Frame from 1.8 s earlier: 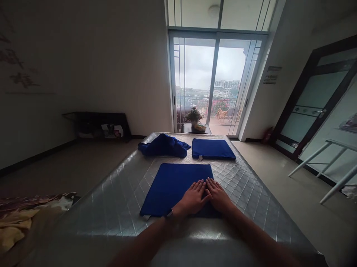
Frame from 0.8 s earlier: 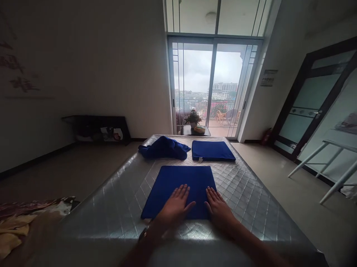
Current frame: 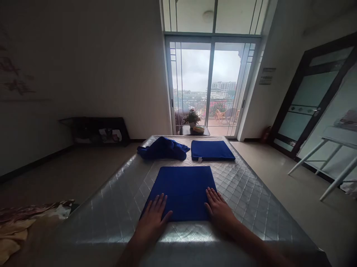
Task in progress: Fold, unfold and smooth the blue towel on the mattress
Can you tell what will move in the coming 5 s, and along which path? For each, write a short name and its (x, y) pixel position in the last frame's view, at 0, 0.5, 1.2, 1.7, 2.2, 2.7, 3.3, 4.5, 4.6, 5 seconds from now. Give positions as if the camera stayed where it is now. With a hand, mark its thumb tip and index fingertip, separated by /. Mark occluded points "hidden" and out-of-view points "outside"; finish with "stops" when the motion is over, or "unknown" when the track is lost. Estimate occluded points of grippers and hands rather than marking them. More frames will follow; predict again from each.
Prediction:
left hand: (173, 211)/(170, 196) (191, 204)/(184, 190) (171, 209)/(165, 195) (173, 210)/(165, 194) (210, 204)/(209, 190) (168, 210)/(162, 195) unknown
right hand: (204, 202)/(205, 190) (203, 209)/(204, 196) (203, 209)/(204, 196) (204, 207)/(207, 194) (205, 208)/(206, 195) (204, 208)/(207, 194) (202, 192)/(206, 182) (203, 198)/(205, 186) (202, 203)/(205, 190) (204, 207)/(207, 194)

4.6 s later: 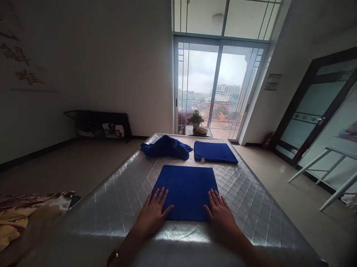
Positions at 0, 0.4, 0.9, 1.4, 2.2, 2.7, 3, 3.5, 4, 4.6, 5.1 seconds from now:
left hand: (173, 207)/(169, 190) (193, 204)/(186, 189) (194, 208)/(191, 194) (165, 208)/(158, 192) (212, 197)/(209, 185) (176, 191)/(172, 180) (172, 191)/(166, 180) (175, 187)/(168, 177) (207, 181)/(204, 174) (172, 177)/(165, 171) (171, 175)/(164, 170)
right hand: (205, 204)/(208, 192) (206, 208)/(210, 195) (209, 209)/(210, 196) (207, 207)/(209, 194) (207, 192)/(208, 182) (207, 191)/(209, 181) (206, 189)/(208, 180) (204, 180)/(208, 173) (206, 183)/(207, 174) (206, 176)/(208, 170) (206, 173)/(207, 167)

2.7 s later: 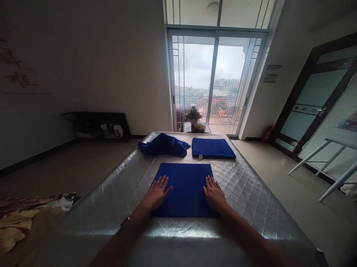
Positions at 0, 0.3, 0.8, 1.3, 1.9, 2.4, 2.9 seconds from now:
left hand: (174, 188)/(170, 178) (169, 188)/(164, 178) (172, 184)/(165, 176) (204, 177)/(201, 170) (169, 175)/(162, 169) (169, 173)/(161, 168) (206, 171)/(204, 166)
right hand: (204, 187)/(207, 178) (203, 186)/(206, 177) (201, 177)/(205, 170) (203, 179)/(204, 170) (204, 172)/(205, 166) stops

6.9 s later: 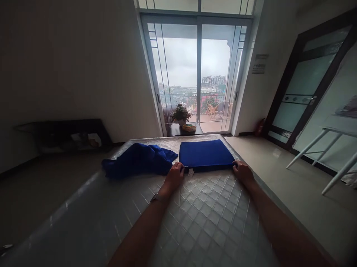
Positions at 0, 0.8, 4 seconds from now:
blue towel: (141, 159) (139, 158) (146, 205)
left hand: (183, 168)/(185, 168) (164, 166)/(165, 167) (151, 159)/(151, 159)
right hand: (235, 165)/(232, 163) (230, 167)/(227, 164) (165, 227)/(165, 214)

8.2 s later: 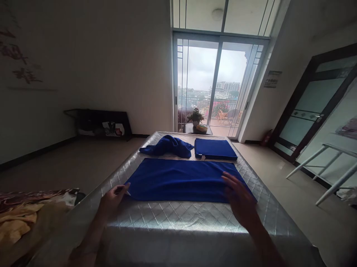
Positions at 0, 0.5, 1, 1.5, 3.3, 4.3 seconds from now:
left hand: (129, 184)/(127, 189) (125, 192)/(124, 188) (122, 193)/(123, 193) (117, 197)/(118, 197) (151, 189)/(150, 180) (138, 182)/(141, 176)
right hand: (224, 188)/(220, 178) (232, 206)/(232, 195) (252, 198)/(251, 196) (259, 200)/(256, 199) (241, 200)/(242, 192) (242, 189)/(245, 182)

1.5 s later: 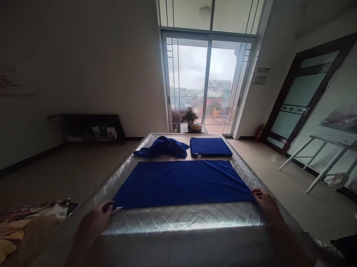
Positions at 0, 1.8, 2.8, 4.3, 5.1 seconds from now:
left hand: (111, 204)/(112, 204) (148, 192)/(146, 183) (133, 186)/(136, 181) (165, 174)/(163, 169) (147, 169)/(146, 164)
right hand: (254, 194)/(251, 193) (237, 196)/(238, 187) (238, 185)/(241, 177) (223, 167)/(225, 163) (223, 168)/(226, 163)

